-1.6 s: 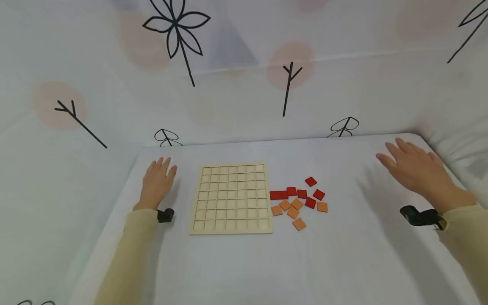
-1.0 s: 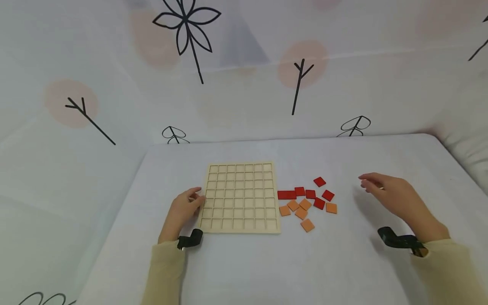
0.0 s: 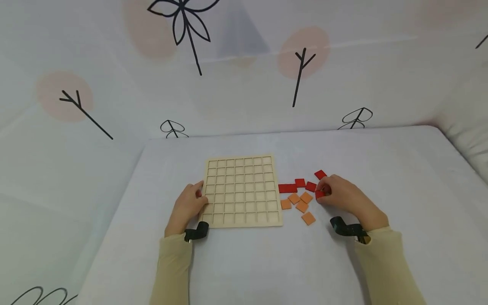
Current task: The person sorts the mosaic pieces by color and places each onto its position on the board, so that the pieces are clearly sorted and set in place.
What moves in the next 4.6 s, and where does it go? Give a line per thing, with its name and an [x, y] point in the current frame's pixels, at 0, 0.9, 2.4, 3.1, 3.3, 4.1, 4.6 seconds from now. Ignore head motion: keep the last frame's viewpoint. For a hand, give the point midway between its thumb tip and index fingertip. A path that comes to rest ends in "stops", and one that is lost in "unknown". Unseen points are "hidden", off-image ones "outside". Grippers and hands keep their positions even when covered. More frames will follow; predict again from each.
wooden grid board: [242, 191] [249, 193] stops
red square tile: [320, 194] [318, 184] [257, 177] [238, 179] [233, 177] [224, 181] [222, 182]
left hand: [210, 191] [217, 191] [218, 192] [222, 190] stops
right hand: [326, 198] [323, 187] [263, 177] [244, 179] [239, 177] [230, 182] [230, 182]

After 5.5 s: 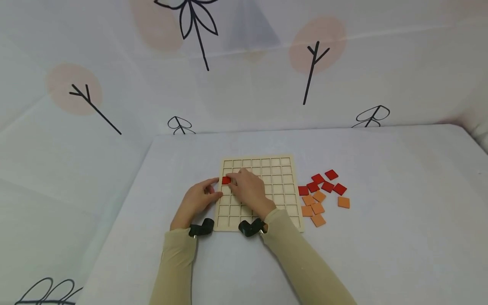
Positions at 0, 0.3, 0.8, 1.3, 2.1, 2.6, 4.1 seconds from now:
right hand: [234, 181] [234, 180] [232, 179] [242, 182] [292, 180] [314, 175] [347, 191]

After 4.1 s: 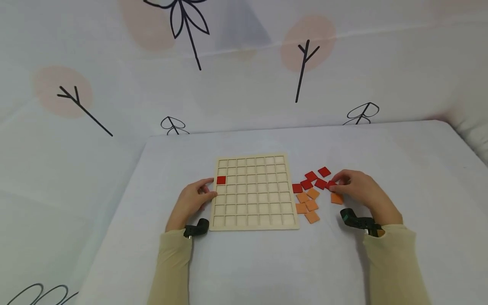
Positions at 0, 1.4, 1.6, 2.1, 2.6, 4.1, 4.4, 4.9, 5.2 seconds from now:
red square tile: [332, 185] [332, 178] [330, 174] [318, 173] [308, 173] [272, 185] [266, 188] [260, 190] [254, 190]
right hand: [339, 187] [338, 177] [337, 173] [323, 171] [315, 173] [279, 186] [274, 189] [267, 189] [261, 188]

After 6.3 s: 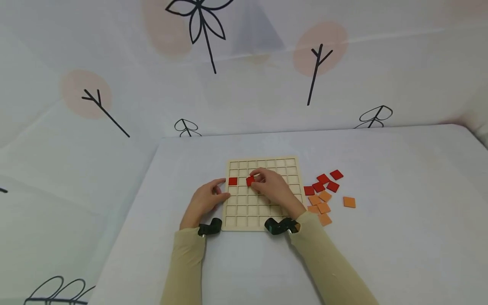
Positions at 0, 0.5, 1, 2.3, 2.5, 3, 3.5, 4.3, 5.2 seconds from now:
right hand: [257, 180] [254, 179] [254, 180] [252, 182] [252, 182] [252, 181] [254, 180] [270, 171] [307, 164]

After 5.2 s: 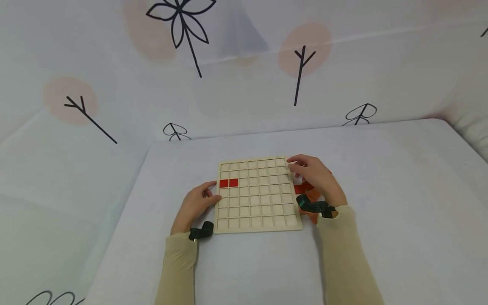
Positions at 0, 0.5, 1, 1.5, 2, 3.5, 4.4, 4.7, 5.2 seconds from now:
red square tile: hidden hidden [323, 172] [325, 171] [324, 164] [297, 161] [275, 166] [267, 169] [260, 172]
right hand: [296, 164] [324, 163] [332, 170] [331, 173] [331, 166] [302, 159] [279, 166] [273, 167] [267, 173]

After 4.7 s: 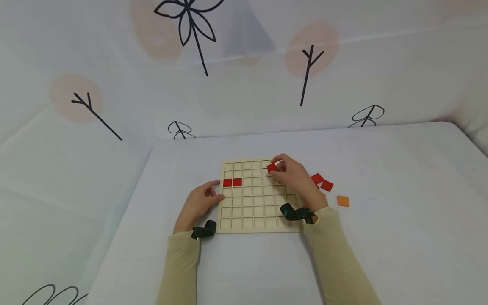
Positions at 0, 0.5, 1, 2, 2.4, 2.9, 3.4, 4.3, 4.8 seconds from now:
red square tile: [271, 169] [264, 172] [257, 177] [252, 181] [251, 181] [249, 182] stops
right hand: [278, 167] [271, 173] [264, 177] [259, 180] [259, 181] [257, 182] [256, 183] [257, 182] [260, 179]

